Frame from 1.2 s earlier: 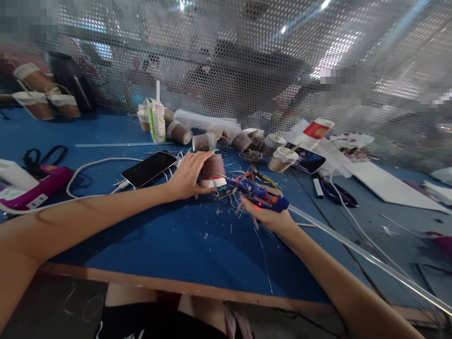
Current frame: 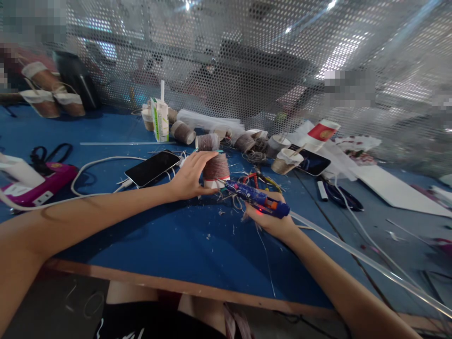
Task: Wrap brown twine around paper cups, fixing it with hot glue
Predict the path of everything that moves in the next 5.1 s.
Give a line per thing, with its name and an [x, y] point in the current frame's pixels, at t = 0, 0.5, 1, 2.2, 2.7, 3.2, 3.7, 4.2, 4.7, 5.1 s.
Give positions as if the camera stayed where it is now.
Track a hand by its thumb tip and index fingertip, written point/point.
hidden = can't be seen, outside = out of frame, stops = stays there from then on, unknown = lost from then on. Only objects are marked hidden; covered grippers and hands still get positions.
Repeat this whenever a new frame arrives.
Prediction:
blue hot glue gun: [261, 200] [270, 197] [273, 193] stops
brown twine strand: [227, 199] [227, 199] [227, 199] [227, 199] [244, 190] [249, 185] [237, 189] [238, 194] [232, 197] [241, 191]
left hand: [220, 188]/[220, 153] [219, 186]/[216, 150] [220, 185]/[213, 147] [213, 192]/[207, 142] [218, 196]/[224, 157] [210, 181]/[214, 148] [218, 188]/[217, 150] [218, 193]/[222, 155] [221, 198]/[225, 160] [218, 192]/[221, 156]
right hand: [243, 203]/[251, 213] [250, 202]/[259, 212] [255, 201]/[264, 210] [234, 201]/[248, 192] [263, 184]/[275, 190] [293, 173]/[292, 181] [257, 199]/[261, 202] [257, 188]/[259, 200] [235, 212]/[242, 216] [275, 177]/[275, 196]

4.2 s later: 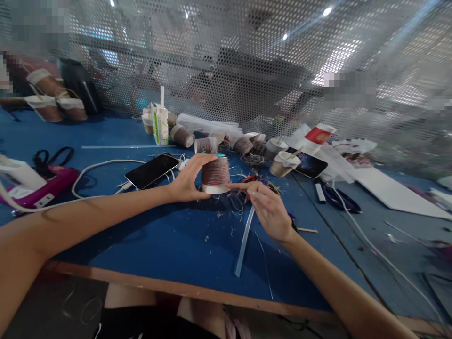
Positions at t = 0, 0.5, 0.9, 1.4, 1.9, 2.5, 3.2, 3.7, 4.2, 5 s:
twine-wrapped paper cup: [215, 175] [216, 177] [216, 175] [219, 177] [219, 178] [220, 178] [226, 189] [227, 188] [210, 154] [215, 165]
blue hot glue gun: [266, 193] [266, 193] [266, 193] [266, 193] [266, 193] [266, 193] [266, 193] [266, 193] [266, 193] [283, 173]
brown twine strand: [234, 196] [229, 198] [238, 193] [240, 193] [238, 201] [213, 196] stops
left hand: [216, 195]/[219, 158] [219, 200]/[223, 162] [216, 194]/[218, 158] [214, 197]/[216, 158] [214, 199]/[215, 158] [212, 203]/[213, 157] [218, 210]/[230, 168] [217, 210]/[227, 166] [211, 182]/[193, 143] [213, 182]/[209, 150]
right hand: [253, 190]/[255, 201] [232, 213]/[239, 218] [271, 179]/[271, 197] [267, 177]/[268, 196] [265, 184]/[262, 203] [262, 186]/[278, 170] [230, 203]/[241, 171] [234, 202]/[242, 169] [259, 202]/[264, 177] [275, 182]/[281, 178]

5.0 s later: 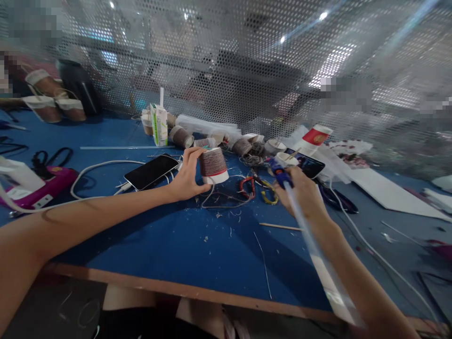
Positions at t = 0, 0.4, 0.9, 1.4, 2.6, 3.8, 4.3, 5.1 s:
twine-wrapped paper cup: [214, 166] [213, 169] [215, 172] [215, 171] [214, 168] [215, 166] [217, 177] [216, 176]
blue hot glue gun: [280, 174] [269, 194] [259, 200] [261, 199] [269, 192] [261, 190] stops
brown twine strand: [210, 195] [210, 195] [210, 195] [210, 195] [210, 195] [209, 203] [243, 190] [231, 199]
left hand: [212, 183]/[208, 151] [210, 185]/[212, 152] [214, 190]/[215, 154] [215, 189]/[214, 155] [212, 186]/[209, 151] [216, 190]/[205, 149] [209, 197]/[215, 160] [211, 193]/[216, 161]
right hand: [272, 183]/[278, 178] [246, 202]/[249, 205] [240, 204]/[250, 212] [240, 204]/[252, 214] [251, 201]/[261, 210] [226, 217]/[237, 210] [268, 177]/[270, 192] [241, 209]/[246, 215]

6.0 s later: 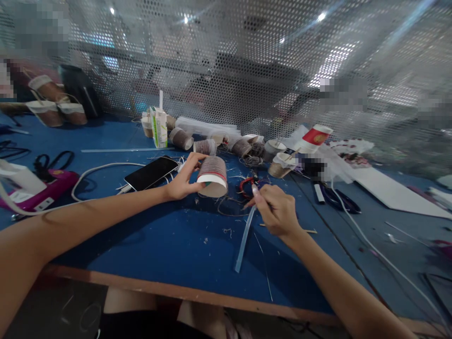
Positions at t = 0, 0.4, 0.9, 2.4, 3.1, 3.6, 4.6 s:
twine-wrapped paper cup: [213, 176] [212, 179] [214, 179] [215, 180] [218, 179] [225, 187] [220, 178]
left hand: [209, 185]/[210, 159] [210, 182]/[210, 162] [211, 193]/[213, 162] [213, 194]/[217, 163] [213, 197]/[214, 161] [214, 209]/[222, 167] [214, 192]/[220, 160]
right hand: [254, 192]/[250, 210] [273, 188]/[268, 199] [260, 187]/[256, 204] [270, 188]/[265, 213] [280, 177]/[273, 203] [230, 211]/[246, 176] [250, 205]/[241, 205]

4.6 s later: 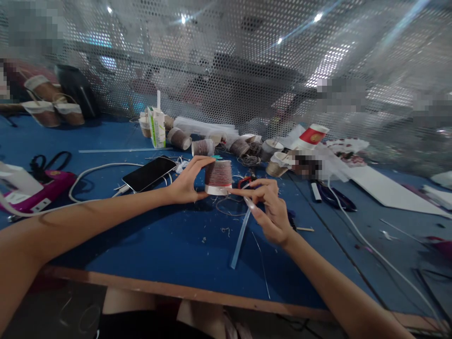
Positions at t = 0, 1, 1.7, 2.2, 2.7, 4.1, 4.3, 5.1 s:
twine-wrapped paper cup: [218, 177] [211, 170] [209, 160] [212, 165] stops
blue hot glue gun: [259, 191] [259, 191] [270, 179] [270, 183] [250, 197] [260, 190] [260, 191] [261, 194]
left hand: [212, 191]/[217, 160] [199, 180]/[214, 155] [212, 183]/[196, 149] [210, 184]/[200, 151] [212, 183]/[204, 153] [209, 183]/[202, 152] [210, 185]/[202, 152] [211, 187]/[199, 150]
right hand: [247, 203]/[239, 204] [257, 193]/[267, 183] [264, 189]/[270, 185] [262, 186]/[249, 190] [231, 200]/[236, 209] [241, 193]/[240, 192] unknown

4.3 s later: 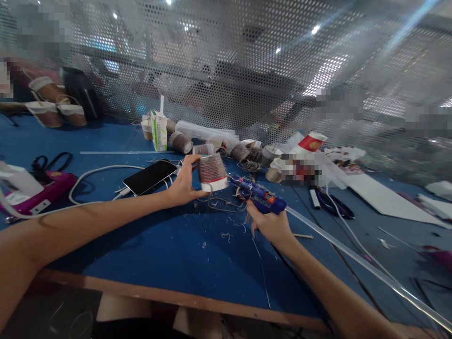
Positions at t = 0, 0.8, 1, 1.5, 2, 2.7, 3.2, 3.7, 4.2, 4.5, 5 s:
twine-wrapped paper cup: [213, 172] [211, 171] [212, 171] [216, 181] [212, 187] [212, 185] [217, 182] [218, 183] [224, 192] [223, 193] [223, 184]
brown twine strand: [215, 202] [215, 202] [215, 202] [239, 195] [237, 184] [231, 205] [235, 197] [242, 193] hidden hidden hidden
left hand: [210, 190]/[203, 157] [211, 192]/[201, 155] [211, 193]/[200, 155] [210, 201]/[209, 165] [208, 198]/[212, 170] [210, 199]/[213, 168] [212, 201]/[212, 164] [210, 206]/[209, 164] [212, 219]/[221, 171] [215, 212]/[221, 170] [216, 203]/[218, 166]

